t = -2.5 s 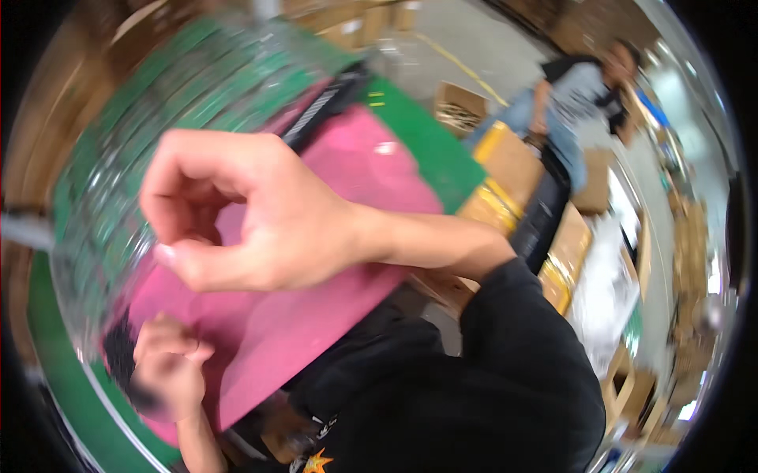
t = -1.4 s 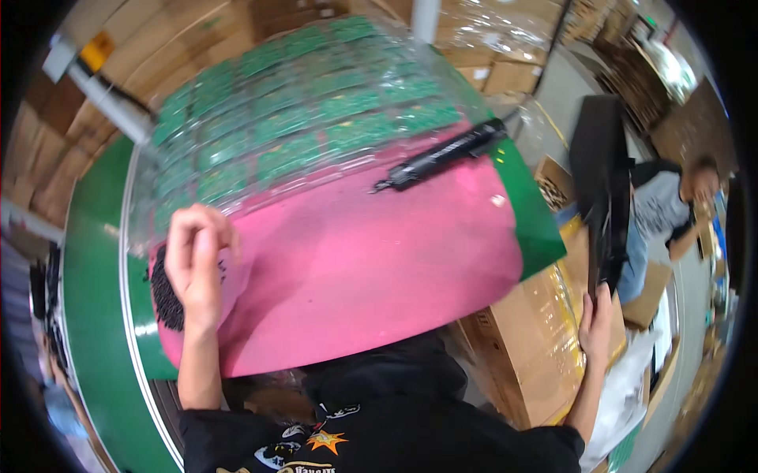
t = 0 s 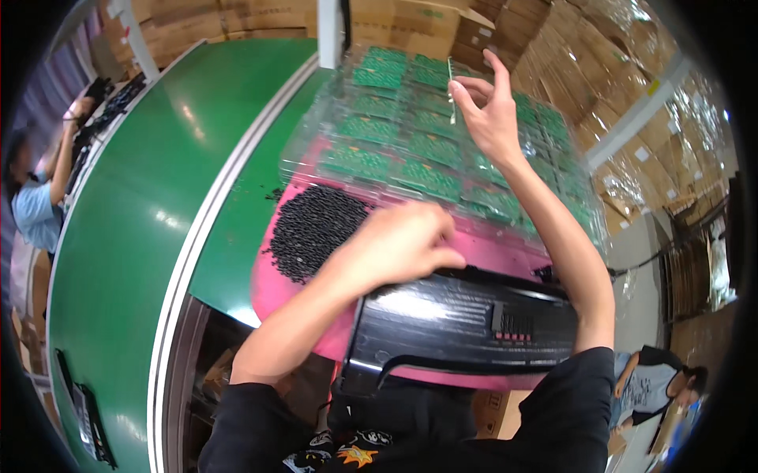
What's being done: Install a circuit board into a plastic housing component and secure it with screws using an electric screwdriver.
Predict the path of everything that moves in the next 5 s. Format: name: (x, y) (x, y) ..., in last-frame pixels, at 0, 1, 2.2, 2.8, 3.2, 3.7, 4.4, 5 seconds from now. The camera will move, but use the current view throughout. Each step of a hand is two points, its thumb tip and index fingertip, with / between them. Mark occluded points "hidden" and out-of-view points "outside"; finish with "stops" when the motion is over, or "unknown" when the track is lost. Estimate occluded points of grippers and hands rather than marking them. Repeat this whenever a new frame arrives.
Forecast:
green circuit board: (451, 90) (511, 330) (517, 324) (517, 324) (530, 328) stops
black electric screwdriver: (547, 274) (547, 274) (570, 268) (581, 214) (605, 265) (609, 339) (612, 358) (606, 363)
left hand: (446, 262)/(443, 231) (482, 342)/(498, 310) (479, 335)/(501, 300) (489, 333)/(505, 299) (518, 313)/(522, 290) (511, 314)/(525, 315) (517, 320)/(525, 316) (516, 330)/(521, 327)
right hand: (454, 88)/(481, 56) (528, 351)/(541, 318) (607, 287)/(619, 268) (600, 224)/(592, 211) (649, 275)/(627, 252) (672, 345)/(651, 306) (666, 389)/(664, 344) (655, 400)/(658, 349)

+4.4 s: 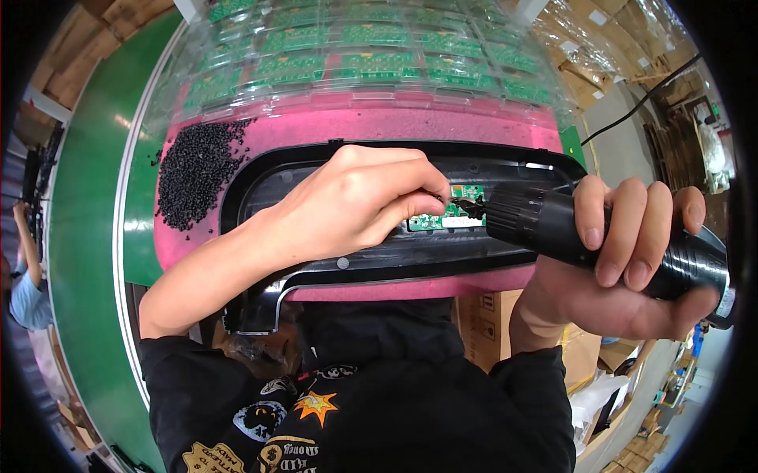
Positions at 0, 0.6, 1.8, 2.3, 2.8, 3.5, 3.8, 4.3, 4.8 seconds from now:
black electric screwdriver: (604, 242) (598, 249) (582, 133) (566, 173) (549, 161) (530, 122) (525, 114) (545, 185) (535, 197)
left hand: (430, 199)/(437, 190) (434, 214)/(441, 209) (398, 211)/(405, 202) (416, 192)/(418, 175) (404, 187)/(408, 168) (408, 142)/(391, 142) (398, 162)/(398, 154) (412, 190)/(414, 173) (414, 206)/(413, 194)
right hand: (706, 314)/(693, 217) (688, 332)/(684, 227) (581, 124)/(539, 86) (697, 202)/(648, 114) (677, 173)/(603, 89) (542, 102)/(483, 77) (490, 98)/(449, 75) (688, 234)/(624, 112) (645, 246)/(567, 127)

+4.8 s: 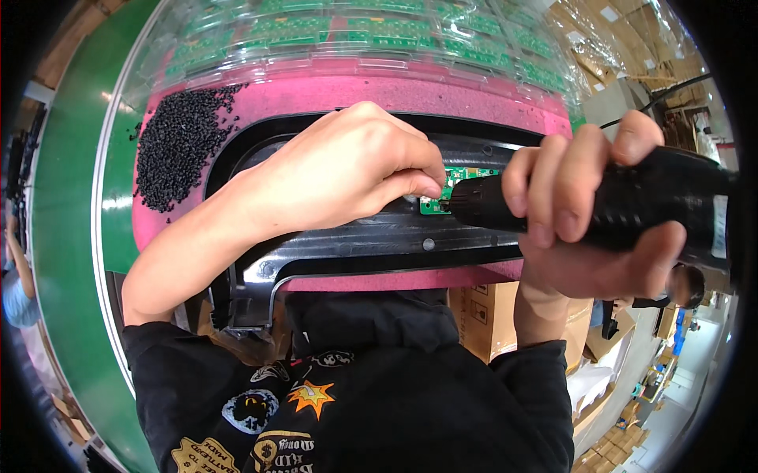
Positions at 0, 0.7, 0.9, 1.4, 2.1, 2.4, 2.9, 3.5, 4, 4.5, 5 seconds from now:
black plastic housing: (397, 222) (397, 222) (397, 222) (397, 222) (397, 222) (397, 222) (397, 222) (397, 222) (397, 222) (409, 198) (423, 109)
green circuit board: (452, 190) (452, 190) (452, 190) (452, 190) (452, 190) (452, 190) (452, 190) (452, 190) (452, 190) (452, 190) (429, 126)
black electric screwdriver: (586, 203) (601, 227) (597, 223) (579, 193) (577, 204) (580, 204) (612, 240) (620, 196) (620, 177) (579, 114) (566, 116)
left hand: (430, 190)/(428, 177) (437, 225)/(432, 190) (440, 222)/(442, 186) (433, 160)/(418, 149) (412, 179)/(411, 158) (404, 187)/(402, 169) (431, 219)/(448, 184) (401, 141)/(416, 116) (391, 107)/(409, 59) (295, 136)/(290, 113) (84, 204)/(66, 175)
right hand: (684, 272)/(632, 135) (713, 280)/(692, 185) (714, 279)/(694, 175) (651, 208)/(577, 128) (609, 250)/(531, 128) (649, 245)/(561, 115) (701, 322)/(697, 199) (663, 197)/(630, 144) (640, 191)/(587, 116) (627, 121)/(598, 111) (602, 259)/(630, 265)

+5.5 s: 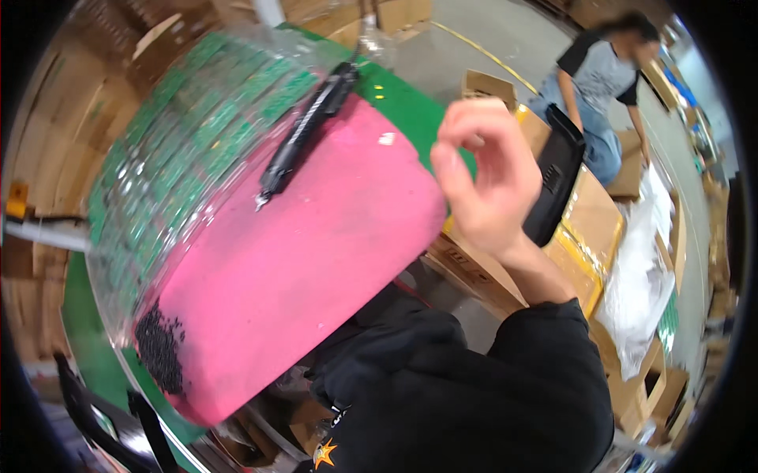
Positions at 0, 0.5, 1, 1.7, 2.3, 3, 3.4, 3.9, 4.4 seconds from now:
black plastic housing: (112, 428) (126, 447) (141, 463) (141, 463) (141, 463) (141, 463) hidden hidden hidden
black plastic housing: (554, 175) (541, 178) (557, 119) (261, 310) (285, 282) (266, 300) (475, 214) stops
green circuit board: hidden hidden hidden (79, 265) (96, 229) (66, 307) hidden hidden hidden
left hand: outside (146, 472)/(143, 465) (108, 420)/(93, 408) (215, 295)/(205, 286) (221, 277)/(216, 273) (200, 290)/(187, 264) (163, 333)/(158, 300) (187, 290)/(188, 261) (199, 304)/(193, 266)
right hand: (429, 152)/(451, 130) (507, 169)/(535, 170) (541, 174)/(543, 172) (320, 250)/(296, 225) (109, 225)/(92, 216) (91, 292)/(68, 267) (119, 318)/(92, 279) (210, 300)/(185, 255) (238, 300)/(224, 251)

